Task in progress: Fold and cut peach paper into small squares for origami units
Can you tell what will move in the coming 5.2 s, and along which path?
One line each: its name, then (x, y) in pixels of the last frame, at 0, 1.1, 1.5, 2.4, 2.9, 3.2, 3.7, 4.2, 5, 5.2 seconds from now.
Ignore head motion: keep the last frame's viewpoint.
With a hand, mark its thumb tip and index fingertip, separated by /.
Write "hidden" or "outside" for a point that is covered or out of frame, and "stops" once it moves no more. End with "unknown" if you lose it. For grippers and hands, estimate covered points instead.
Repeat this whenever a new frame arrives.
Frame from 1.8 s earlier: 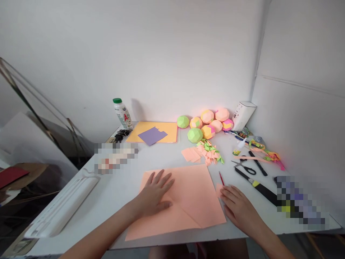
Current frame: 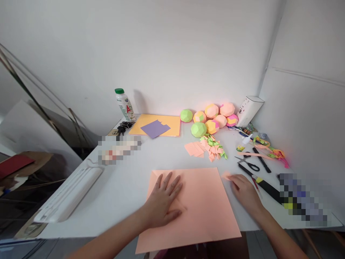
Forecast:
large peach paper sheet: (187, 206) (212, 206) (207, 197) (203, 180) (203, 180) (202, 179) (201, 178) (202, 179) (203, 184) (204, 195)
small peach paper square: (227, 176) (182, 177) (182, 175) stops
left hand: (180, 212)/(185, 184) (181, 199)/(184, 184) (180, 197)/(182, 185) (178, 192)/(180, 183) (178, 191)/(180, 183) (177, 191)/(180, 182) (177, 192)/(180, 182) (178, 192)/(180, 182) (183, 200)/(181, 185) (179, 194)/(182, 188)
right hand: (236, 180)/(228, 178) (190, 181)/(182, 182) (189, 179)/(183, 178) (191, 178)/(185, 179) (190, 178)/(185, 179) (191, 178)/(185, 179) (192, 177)/(183, 178) (191, 179)/(184, 179) (190, 176)/(183, 177) (188, 178)/(182, 177)

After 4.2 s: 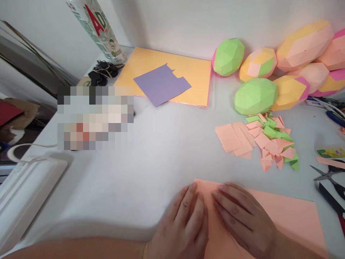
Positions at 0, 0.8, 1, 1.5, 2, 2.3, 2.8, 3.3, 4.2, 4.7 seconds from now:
large peach paper sheet: (259, 232) (263, 247) outside (249, 256) outside outside (253, 248) (254, 240) stops
thin red pen: (342, 224) (342, 224) (342, 224) (341, 231) (343, 223) (296, 247) (244, 189) (255, 207) stops
small peach paper square: (207, 196) (208, 196) (209, 197) (204, 188) (209, 191) (210, 191) (208, 187) (209, 191) stops
left hand: (202, 224)/(205, 204) (209, 242)/(207, 208) (201, 223)/(206, 209) (195, 209)/(209, 200) (206, 216)/(213, 203) (207, 218)/(216, 202) (204, 219)/(215, 205) (203, 224)/(215, 209) (201, 224)/(216, 207) (199, 223)/(215, 207)
right hand: (231, 214)/(215, 206) (231, 213)/(217, 212) (228, 218)/(216, 215) outside outside/(341, 242) outside (235, 187)/(234, 191) (232, 192)/(242, 201) stops

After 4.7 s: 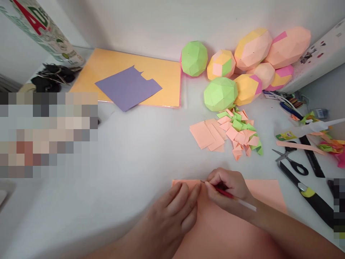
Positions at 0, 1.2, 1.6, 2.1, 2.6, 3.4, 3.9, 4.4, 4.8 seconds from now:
large peach paper sheet: (231, 227) (236, 240) (235, 225) (232, 215) (233, 212) (232, 213) (230, 216) stops
thin red pen: (229, 195) (248, 184) (242, 200) (239, 197) (238, 196) (237, 196) (240, 199) stops
small peach paper square: (188, 190) (219, 190) (218, 192) (215, 192) stops
left hand: (182, 223)/(196, 203) (229, 232)/(230, 200) (223, 231)/(224, 199) (233, 235)/(218, 196) (219, 215)/(217, 195) (215, 214)/(218, 196) stops
right hand: (208, 185)/(217, 192) (237, 168)/(233, 173) (235, 198)/(225, 195) (236, 197)/(223, 193) (233, 195)/(221, 193) (233, 197)/(220, 194) (234, 201)/(224, 196) stops

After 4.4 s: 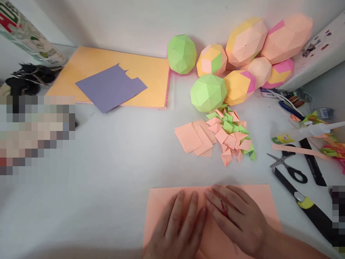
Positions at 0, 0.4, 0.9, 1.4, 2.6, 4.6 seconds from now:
large peach paper sheet: (212, 230) (213, 231) (213, 232) (211, 232) (212, 233) (201, 198)
thin red pen: (225, 211) (225, 209) (250, 221) (245, 206) (243, 207) (240, 134)
small peach paper square: (199, 201) (199, 202) (199, 199) (199, 199) (199, 198) (157, 219)
left hand: (197, 227)/(203, 208) (199, 227)/(203, 206) outside/(206, 213) (208, 255)/(205, 213) (210, 256)/(206, 212) outside/(170, 239)
right hand: (219, 213)/(209, 206) (220, 211)/(209, 206) (231, 212)/(220, 203) (220, 191)/(218, 196) (220, 191)/(220, 200) (225, 136)/(230, 128)

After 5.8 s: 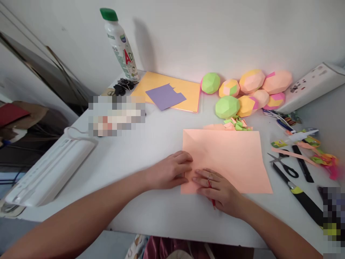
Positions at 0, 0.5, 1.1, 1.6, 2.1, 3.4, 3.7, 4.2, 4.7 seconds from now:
thin red pen: (212, 194) (210, 195) (209, 190) (209, 190) (210, 191) (209, 190) (210, 189) (217, 187) (223, 190)
small peach paper square: (190, 183) (189, 181) (189, 181) (189, 181) (189, 181) (190, 183) (192, 184) (199, 183) (199, 183)
left hand: (189, 177)/(189, 177) (186, 178)/(184, 180) (183, 178)/(185, 179) (182, 178)/(182, 178) (182, 177)/(182, 178) (185, 180)/(178, 189) (191, 185)/(189, 194) (190, 185)/(196, 193) (187, 184)/(197, 194)
right hand: (208, 189)/(197, 193) (206, 189)/(193, 192) (206, 186)/(194, 187) (205, 185)/(194, 187) (204, 186)/(194, 188) (204, 185)/(195, 188) (204, 186)/(197, 189) (209, 183)/(204, 188) (215, 189)/(209, 190)

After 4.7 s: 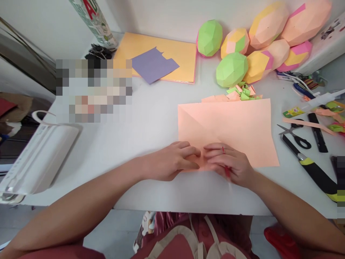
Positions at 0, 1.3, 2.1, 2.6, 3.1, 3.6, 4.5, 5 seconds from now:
large peach paper sheet: (226, 135) (225, 134) (225, 134) (225, 134) (228, 140) (233, 137) (228, 135) (229, 134)
thin red pen: (226, 168) (229, 183) (229, 183) (237, 172) (240, 151) (248, 176) stops
small peach paper square: (199, 162) (199, 163) (200, 163) (200, 163) (214, 166) (222, 162) (220, 161) (220, 160)
left hand: (187, 163)/(198, 172) (181, 168)/(199, 171) (182, 167)/(200, 170) (182, 167)/(201, 170) (195, 167)/(219, 164) (221, 162)/(227, 164) (214, 165)/(210, 171) (213, 165)/(208, 173)
right hand: (217, 167)/(210, 169) (213, 174)/(214, 178) (214, 174)/(214, 178) (217, 167)/(220, 170) (224, 145)/(224, 148) (233, 171)/(227, 171) (234, 172)/(226, 175) (234, 172)/(224, 174)

